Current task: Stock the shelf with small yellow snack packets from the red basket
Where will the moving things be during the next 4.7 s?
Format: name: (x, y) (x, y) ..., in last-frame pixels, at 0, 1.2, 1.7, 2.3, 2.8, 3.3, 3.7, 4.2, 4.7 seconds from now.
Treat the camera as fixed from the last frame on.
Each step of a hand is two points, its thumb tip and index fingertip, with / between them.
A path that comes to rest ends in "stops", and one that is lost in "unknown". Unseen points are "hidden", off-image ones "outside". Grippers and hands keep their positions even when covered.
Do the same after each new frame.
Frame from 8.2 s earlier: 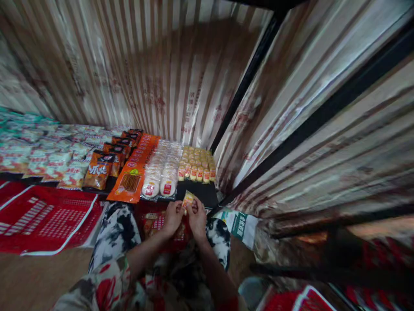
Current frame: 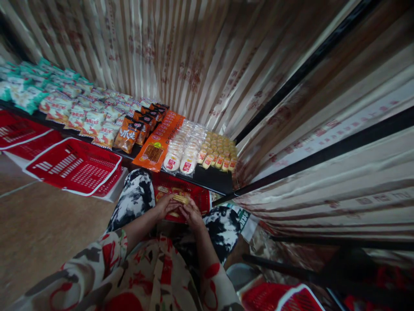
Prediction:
small yellow snack packet: (180, 199) (184, 199) (187, 203) (191, 205) (198, 194) (206, 190) (210, 184) (215, 177) (217, 171)
right hand: (184, 205)/(186, 198) (191, 205)/(192, 200) (195, 203)/(195, 199) (198, 199)/(197, 197) (200, 196)/(199, 194) (204, 193)/(205, 188) (210, 187)/(212, 181) (216, 181)/(217, 176) (219, 174)/(222, 170)

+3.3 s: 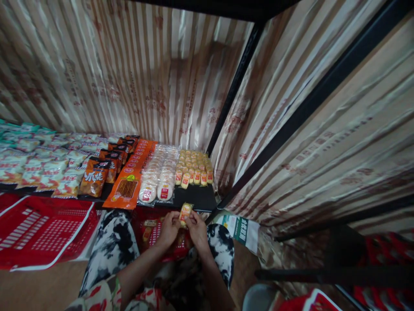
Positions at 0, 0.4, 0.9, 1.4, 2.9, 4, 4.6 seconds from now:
small yellow snack packet: (186, 213) (189, 205) (193, 196) (195, 188) (193, 179) stops
left hand: (179, 222)/(182, 216) (182, 209)/(186, 207) (185, 202)/(190, 199) (187, 200)/(190, 193) (188, 197)/(191, 187) (191, 198)/(193, 187) (190, 210)/(194, 201)
right hand: (185, 217)/(186, 211) (190, 208)/(192, 201) (195, 200)/(196, 194) (197, 191)/(200, 185) (195, 184)/(196, 179) (195, 186)/(194, 183) (196, 190)/(191, 187)

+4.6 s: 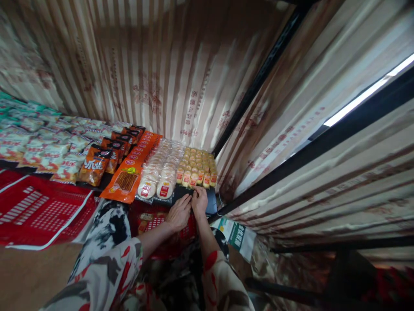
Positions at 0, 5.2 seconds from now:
left hand: (188, 213)/(193, 203) (151, 237)/(147, 236)
right hand: (197, 192)/(192, 188) (163, 231)/(163, 235)

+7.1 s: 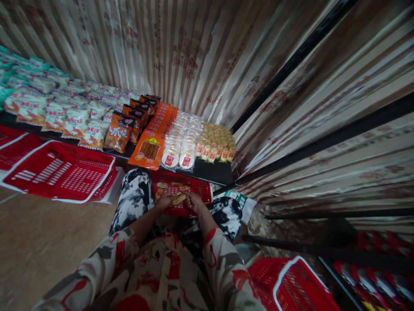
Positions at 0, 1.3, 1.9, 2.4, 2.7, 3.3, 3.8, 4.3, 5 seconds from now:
small yellow snack packet: (179, 199) hidden (177, 197) (178, 199) (179, 202) (179, 201) (182, 195) (193, 191) (214, 177)

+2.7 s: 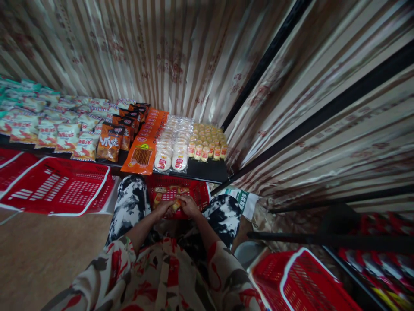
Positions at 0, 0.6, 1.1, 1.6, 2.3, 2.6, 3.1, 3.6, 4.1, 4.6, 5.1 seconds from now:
small yellow snack packet: (176, 205) (177, 203) (178, 197) (189, 192) (207, 176) (211, 172) (214, 164) (215, 158) (215, 154) stops
left hand: (175, 201)/(176, 208) (176, 198)/(175, 204) (181, 199)/(179, 200) (189, 193)/(187, 192) (204, 183)/(205, 177) (208, 180)/(209, 173) (213, 171)/(214, 165) (211, 169)/(215, 163) (207, 168)/(213, 161) stops

